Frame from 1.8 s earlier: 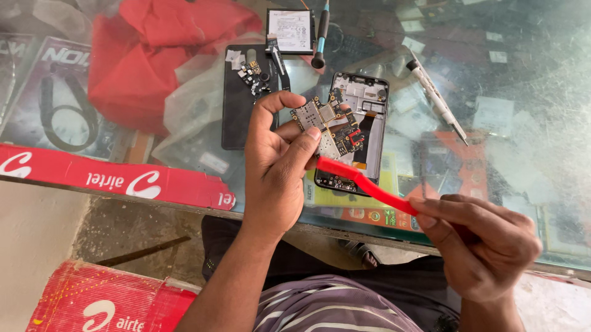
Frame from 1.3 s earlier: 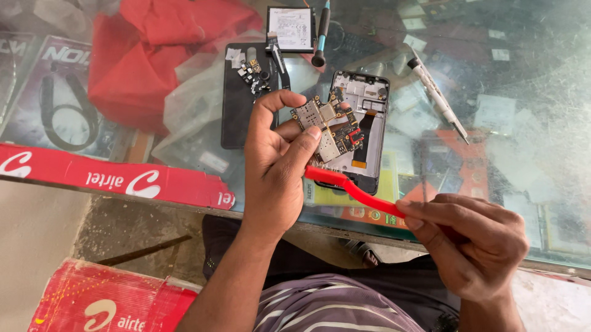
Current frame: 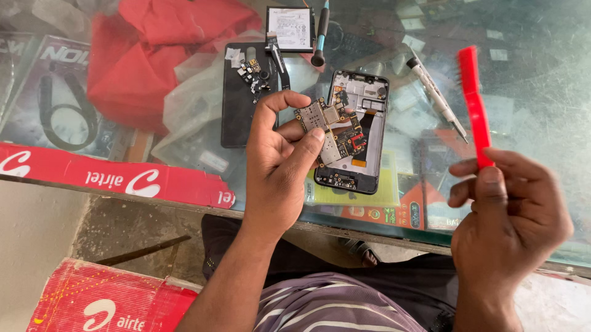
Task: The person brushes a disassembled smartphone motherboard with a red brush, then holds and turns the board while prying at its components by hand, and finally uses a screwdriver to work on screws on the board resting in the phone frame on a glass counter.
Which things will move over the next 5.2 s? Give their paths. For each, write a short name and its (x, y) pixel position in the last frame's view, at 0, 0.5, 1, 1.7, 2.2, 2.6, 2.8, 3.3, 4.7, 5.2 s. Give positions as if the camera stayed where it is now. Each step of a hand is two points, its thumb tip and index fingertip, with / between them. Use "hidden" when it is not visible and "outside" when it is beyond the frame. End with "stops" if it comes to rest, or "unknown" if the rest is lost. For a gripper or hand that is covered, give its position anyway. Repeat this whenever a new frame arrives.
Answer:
smartphone motherboard: (332, 130) (341, 139) (432, 187) (439, 186) (440, 188) (438, 188) (433, 188) (423, 191) (364, 144) (367, 154)
red brush: (479, 124) (416, 159) (412, 153) stops
open phone frame: (364, 129) (364, 129) (364, 129) (364, 129) (364, 129) (364, 129) (364, 129) (351, 143) (349, 117) (349, 117)
left hand: (319, 132)/(306, 101) (333, 140)/(320, 112) (383, 206)/(367, 188) (374, 242)/(365, 222) (384, 273)/(373, 247) (393, 298)/(382, 266) (384, 236)/(371, 202) (364, 214)/(360, 189) (353, 146)/(350, 115) (349, 160)/(352, 124)
right hand: (491, 170)/(484, 162) (410, 189)/(429, 170) (430, 198)/(445, 192) (442, 198)/(459, 196) (443, 201)/(463, 205) (441, 201)/(457, 197) (438, 202)/(455, 195) (427, 207)/(441, 199) (388, 157)/(398, 120) (396, 163)/(406, 127)

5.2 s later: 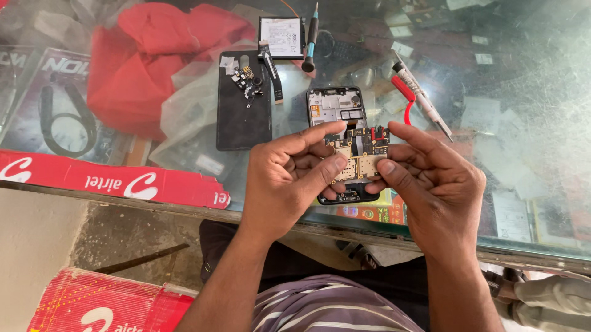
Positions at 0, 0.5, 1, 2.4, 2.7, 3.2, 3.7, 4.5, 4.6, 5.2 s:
smartphone motherboard: (358, 155) (361, 162) (362, 162) (359, 162) (360, 163) (359, 163) (362, 164) (363, 168) stops
left hand: (341, 161)/(344, 127) (358, 190)/(352, 132) (358, 190)/(351, 132) (354, 189)/(348, 133) (353, 190)/(349, 139) (354, 190)/(348, 138) (353, 191)/(350, 139) (353, 192)/(353, 144) stops
right hand: (387, 163)/(396, 128) (387, 161)/(390, 134) (396, 167)/(398, 131) (376, 183)/(395, 132) (377, 183)/(398, 134) (376, 184)/(389, 144) (377, 188)/(438, 117) (374, 190)/(398, 138) (373, 189)/(395, 141) (372, 190)/(391, 149)

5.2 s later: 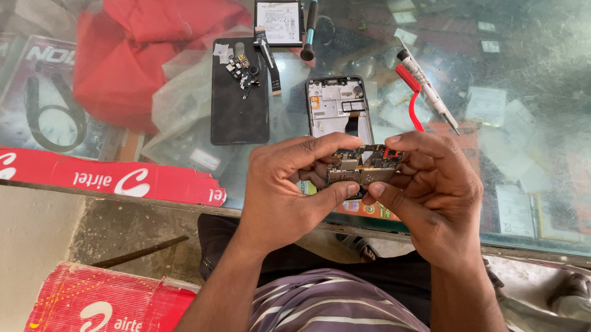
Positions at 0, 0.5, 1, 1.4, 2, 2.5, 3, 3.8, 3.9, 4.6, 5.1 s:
smartphone motherboard: (366, 165) (367, 166) (367, 165) (368, 168) (366, 165) (365, 164) (366, 165) (371, 151) stops
left hand: (352, 187)/(357, 140) (353, 185)/(353, 150) (356, 184)/(350, 142) (358, 185)/(352, 147) (356, 185)/(351, 148) (355, 185)/(350, 147) (356, 185)/(350, 147) (354, 174)/(334, 124) (354, 174)/(332, 127) (354, 175)/(337, 122) (355, 173)/(338, 118)
right hand: (374, 184)/(394, 142) (377, 180)/(402, 141) (378, 184)/(415, 139) (372, 185)/(383, 141) (374, 183)/(399, 140) (374, 185)/(395, 137) (374, 183)/(388, 139) (387, 172)/(416, 123) (387, 171)/(415, 123) (385, 173)/(413, 126) (387, 171)/(409, 118)

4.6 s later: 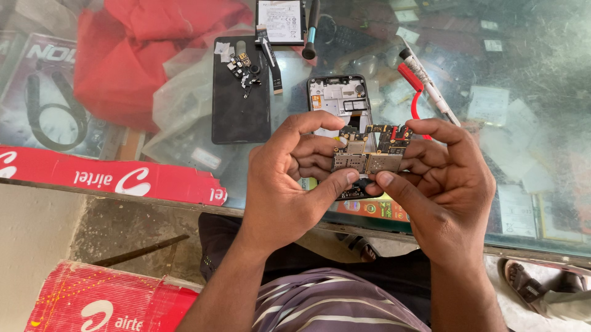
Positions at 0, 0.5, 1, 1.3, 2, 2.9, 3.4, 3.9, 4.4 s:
smartphone motherboard: (371, 150) (371, 146) (370, 148) (366, 157) (369, 161) (375, 137) (373, 136) stops
left hand: (355, 174)/(338, 121) (356, 172)/(338, 117) (356, 172)/(339, 122) (348, 154)/(333, 133) (340, 156)/(348, 142) (356, 172)/(344, 108) (355, 168)/(338, 129) (356, 166)/(340, 140) (356, 169)/(345, 141)
right hand: (386, 173)/(414, 126) (388, 170)/(410, 117) (386, 169)/(409, 120) (381, 175)/(405, 133) (379, 175)/(396, 147) (401, 158)/(422, 109) (401, 158)/(416, 115) (400, 158)/(410, 118) (391, 162)/(398, 121)

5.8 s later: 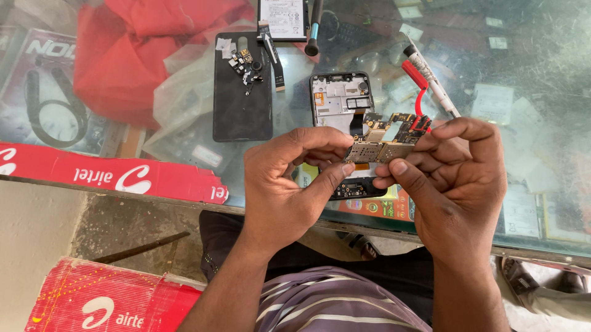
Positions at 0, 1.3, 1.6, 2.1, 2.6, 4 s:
smartphone motherboard: (388, 139) (374, 142) (371, 143) (375, 136) (378, 141) (403, 180)
left hand: (347, 163)/(346, 139) (349, 149)/(333, 139) (342, 146)/(334, 138) (329, 146)/(339, 130) (349, 162)/(345, 129) (353, 176)/(356, 158)
right hand: (403, 160)/(439, 136) (389, 169)/(423, 128) (386, 170)/(418, 130) (401, 160)/(418, 109) (396, 162)/(408, 111) (409, 157)/(443, 168)

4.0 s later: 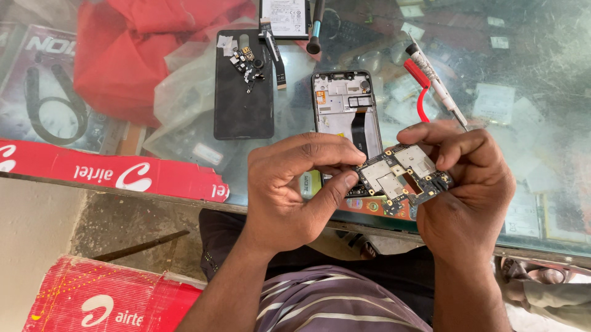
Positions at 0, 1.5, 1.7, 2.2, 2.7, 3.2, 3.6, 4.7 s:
smartphone motherboard: (404, 179) (376, 130) (376, 129) (374, 129) (373, 129) (382, 134) (387, 136) (379, 138)
left hand: (354, 175)/(358, 157) (337, 143)/(345, 132) (336, 144)/(345, 135) (337, 146)/(342, 127) (338, 151)/(337, 123) (342, 158)/(354, 140) (346, 153)/(350, 142) (253, 82)/(253, 71)
right hand: (411, 156)/(444, 167) (410, 153)/(416, 117) (409, 154)/(416, 119) (407, 157)/(419, 115) (406, 157)/(417, 115) (406, 155)/(425, 119) (405, 155)/(428, 129) (400, 156)/(417, 132)

